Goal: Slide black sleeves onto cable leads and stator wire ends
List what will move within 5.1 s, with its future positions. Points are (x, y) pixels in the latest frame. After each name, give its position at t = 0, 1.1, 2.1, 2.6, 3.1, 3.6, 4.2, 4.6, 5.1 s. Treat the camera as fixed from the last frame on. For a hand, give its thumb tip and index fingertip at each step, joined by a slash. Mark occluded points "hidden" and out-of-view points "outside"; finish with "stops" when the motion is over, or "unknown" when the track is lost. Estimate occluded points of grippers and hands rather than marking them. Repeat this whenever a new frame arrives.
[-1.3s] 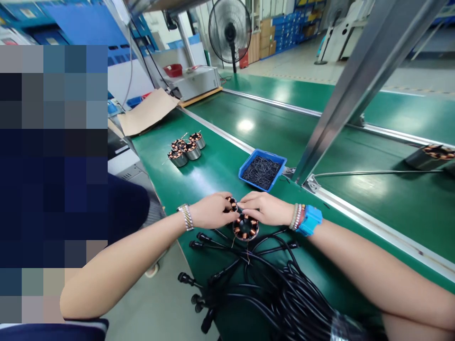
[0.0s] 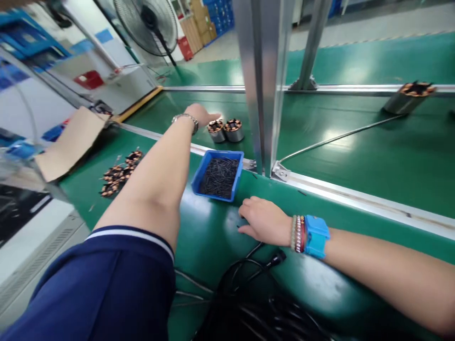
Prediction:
copper-wound stator: (111, 188) (165, 253) (191, 264) stops
right hand: (243, 228)/(246, 220) (194, 213)/(199, 214) (216, 184)/(221, 187) (210, 194)/(211, 198) (192, 234)/(195, 233) (193, 234)/(196, 231) (194, 233)/(196, 230) (193, 236)/(194, 234) (191, 244)/(192, 246)

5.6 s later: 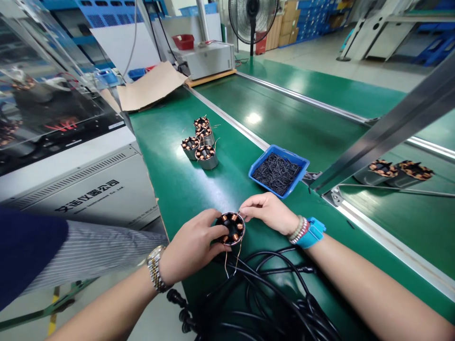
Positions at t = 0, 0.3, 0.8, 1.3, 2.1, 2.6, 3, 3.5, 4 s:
copper-wound stator: (231, 229) (230, 229) (231, 232) (251, 251) stops
copper-wound stator: (207, 157) (207, 157) (207, 157) (207, 157) (219, 188) (224, 204) stops
left hand: (230, 245)/(231, 236) (229, 245)/(230, 237) (230, 247)/(231, 239) (208, 185)/(215, 175) (225, 197)/(222, 191) (230, 214)/(226, 197) (233, 212)/(232, 195) stops
right hand: (242, 212)/(238, 215) (239, 212)/(236, 216) (260, 213)/(250, 220) (281, 180)/(284, 183) (285, 174)/(279, 173) (242, 196)/(242, 196) (242, 185)/(242, 187) (242, 187)/(241, 186) (237, 189)/(237, 191)

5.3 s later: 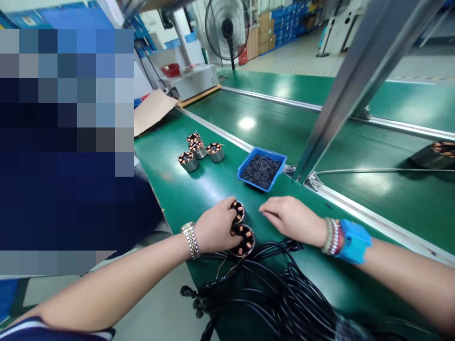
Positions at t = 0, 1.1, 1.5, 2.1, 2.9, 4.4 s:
copper-wound stator: (242, 242) (291, 143) stops
copper-wound stator: (235, 212) (273, 138) stops
copper-wound stator: (215, 152) (217, 152) (217, 152) (227, 215) stops
left hand: (242, 235)/(239, 222) (262, 121)/(253, 123) (217, 157)/(212, 154) (224, 226)/(223, 225) (226, 227)/(235, 210) (228, 227)/(236, 210)
right hand: (264, 210)/(259, 214) (329, 204)/(329, 208) (328, 206)/(327, 211) (258, 173)/(259, 174) (258, 175)/(256, 179) (242, 203)/(242, 204)

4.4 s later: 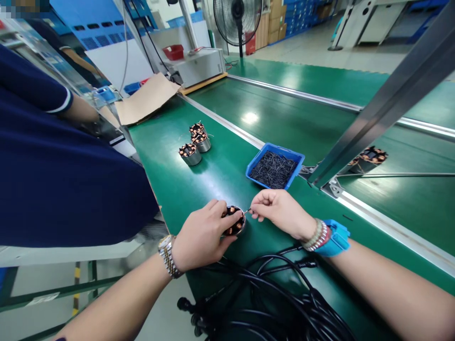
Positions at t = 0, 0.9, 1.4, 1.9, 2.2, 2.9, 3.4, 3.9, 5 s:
copper-wound stator: (234, 222) (234, 221) (233, 222) (231, 221) (245, 257) stops
copper-wound stator: (190, 153) (190, 153) (190, 153) (190, 153) (190, 153) (224, 215) (232, 220) stops
left hand: (234, 234)/(244, 215) (233, 235)/(243, 215) (233, 234)/(242, 215) (236, 236)/(244, 217) (235, 225)/(240, 204) (229, 233)/(227, 218) (233, 239)/(234, 224) stops
right hand: (252, 208)/(252, 210) (254, 209)/(248, 210) (249, 213)/(247, 218) (253, 227)/(240, 225) (268, 198)/(260, 197) (254, 203)/(254, 204) (251, 202)/(251, 202) (251, 203)/(251, 202) (253, 219)/(239, 219)

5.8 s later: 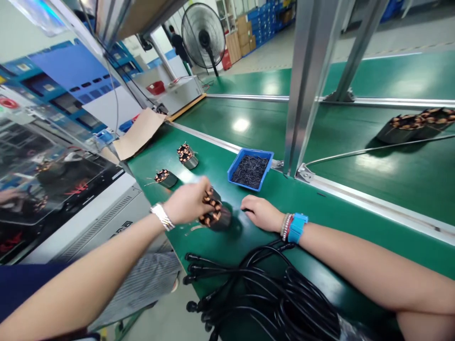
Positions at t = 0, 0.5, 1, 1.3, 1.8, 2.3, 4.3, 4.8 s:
copper-wound stator: (218, 218) (253, 187) (301, 144) stops
copper-wound stator: (210, 199) (243, 177) (284, 150) stops
copper-wound stator: (189, 159) (189, 159) (189, 159) (190, 163) (217, 225) (222, 228) (232, 249) (232, 249)
copper-wound stator: (184, 152) (184, 152) (184, 152) (184, 152) (184, 152) (184, 152) (186, 152) (213, 215)
right hand: (246, 212)/(240, 213) (243, 217)/(240, 216) (242, 215)/(238, 217) (251, 170)/(253, 176) (253, 170)/(255, 174) (228, 207)/(230, 207) (247, 173)/(249, 177) (230, 204)/(233, 205)

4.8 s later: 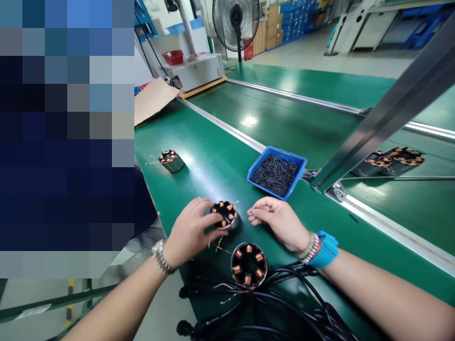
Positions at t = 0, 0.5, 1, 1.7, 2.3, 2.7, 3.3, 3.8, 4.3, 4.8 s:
copper-wound stator: (249, 266) (249, 266) (249, 266) (249, 266) (249, 266) (249, 266) (249, 266) (251, 267) (277, 114) (318, 144)
copper-wound stator: (225, 216) (227, 223) (227, 223) (227, 223) (226, 223) (226, 222) (226, 223) (244, 229) (262, 96) (298, 138)
left hand: (226, 229)/(223, 219) (229, 238)/(227, 228) (229, 240)/(226, 228) (230, 239)/(224, 229) (229, 239)/(225, 228) (230, 239)/(225, 228) (229, 238)/(223, 228) (254, 256)/(242, 243) (260, 97)/(233, 107) (287, 115)/(271, 127)
right hand: (253, 210)/(255, 210) (247, 207)/(246, 206) (240, 210)/(239, 211) (237, 206)/(245, 216) (241, 211)/(238, 216) (235, 208)/(246, 222) (247, 226)/(232, 222) (250, 220)/(242, 224) (245, 224)/(241, 226) (245, 226)/(243, 228)

